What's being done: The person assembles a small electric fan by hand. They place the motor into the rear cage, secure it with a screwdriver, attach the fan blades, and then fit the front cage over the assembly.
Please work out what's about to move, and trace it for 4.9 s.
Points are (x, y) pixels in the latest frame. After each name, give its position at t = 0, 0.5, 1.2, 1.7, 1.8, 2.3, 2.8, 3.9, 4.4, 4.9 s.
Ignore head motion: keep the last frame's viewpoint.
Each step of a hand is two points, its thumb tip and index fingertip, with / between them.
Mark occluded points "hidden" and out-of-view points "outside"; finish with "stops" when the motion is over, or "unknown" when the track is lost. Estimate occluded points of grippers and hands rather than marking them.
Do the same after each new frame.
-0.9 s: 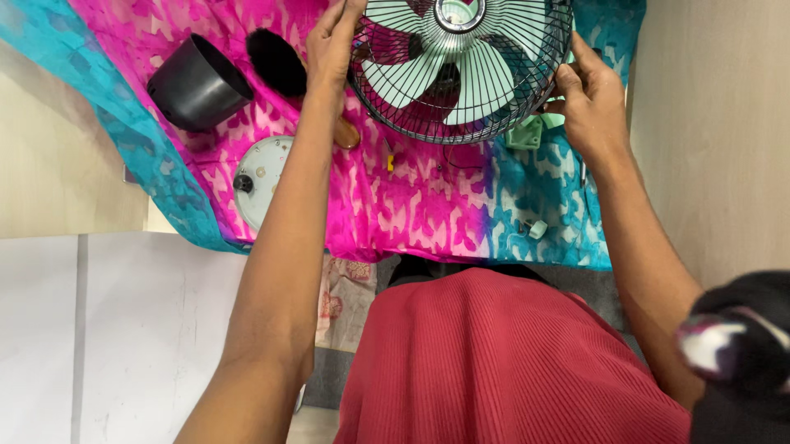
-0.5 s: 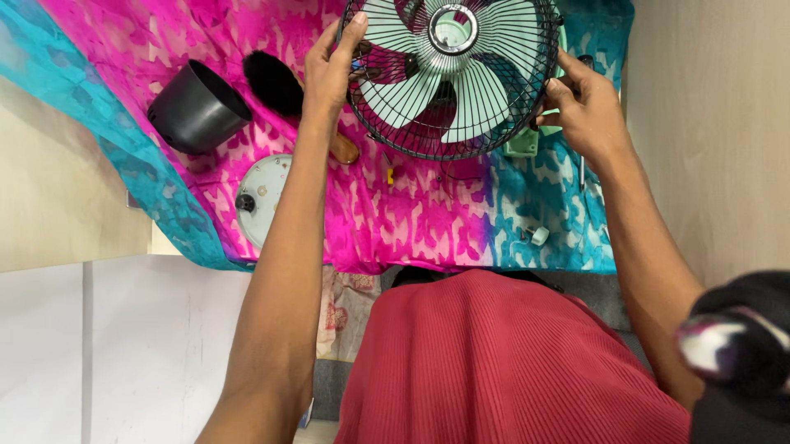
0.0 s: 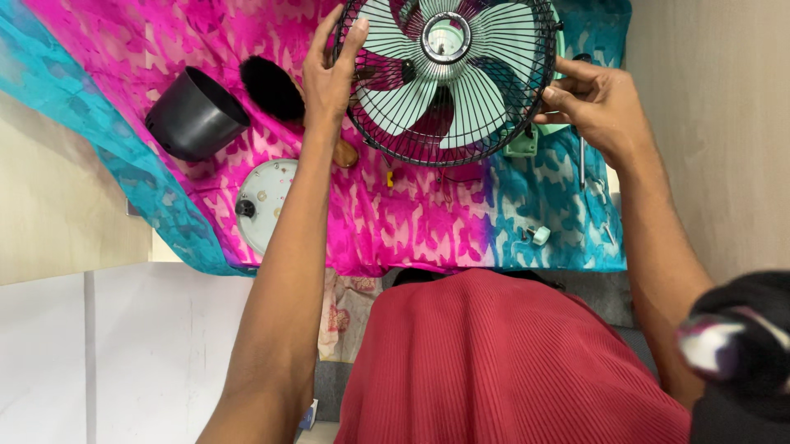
black wire front fan cage: (446, 57) (448, 59) (445, 57) (445, 51) (446, 53) (445, 51) (450, 50) (456, 59) (444, 49) (432, 42)
left hand: (363, 32)/(341, 9) (376, 32)/(341, 8) (374, 32)/(337, 12) (376, 33)/(315, 21) (378, 38)/(316, 27) (380, 46)/(329, 4) (377, 43)/outside (379, 38)/outside (310, 16)/(295, 18) (335, 119)/(328, 104)
right hand: (549, 90)/(553, 56) (538, 134)/(544, 103) (537, 121)/(533, 116) (526, 132)/(568, 63) (515, 138)/(568, 60) (484, 113)/(566, 47) (512, 83)/(580, 42) (498, 7)/outside outside outside

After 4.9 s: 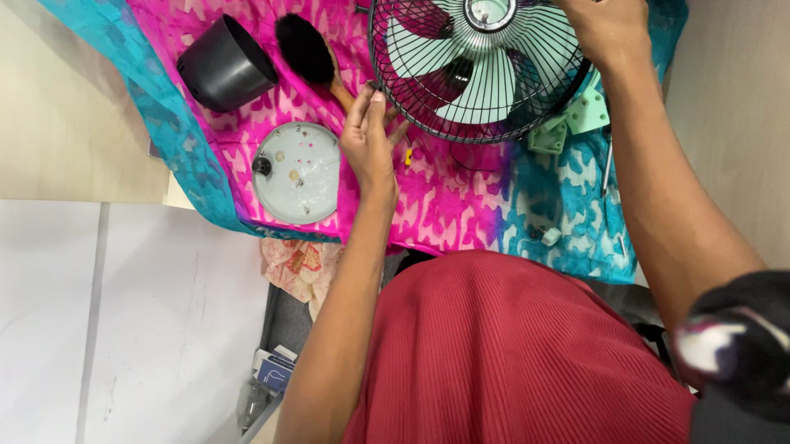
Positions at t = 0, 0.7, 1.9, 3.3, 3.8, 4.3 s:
black wire front fan cage: (484, 35) (487, 36) (482, 34) (491, 17) (489, 14) outside
left hand: (377, 96)/(370, 82) (478, 77)/(366, 68) (461, 74)/(359, 60) (509, 50)/outside (507, 54)/outside (431, 89)/(392, 70)
right hand: outside outside (620, 36)/(615, 28) (535, 10)/outside (534, 13)/outside (618, 22)/(611, 20)

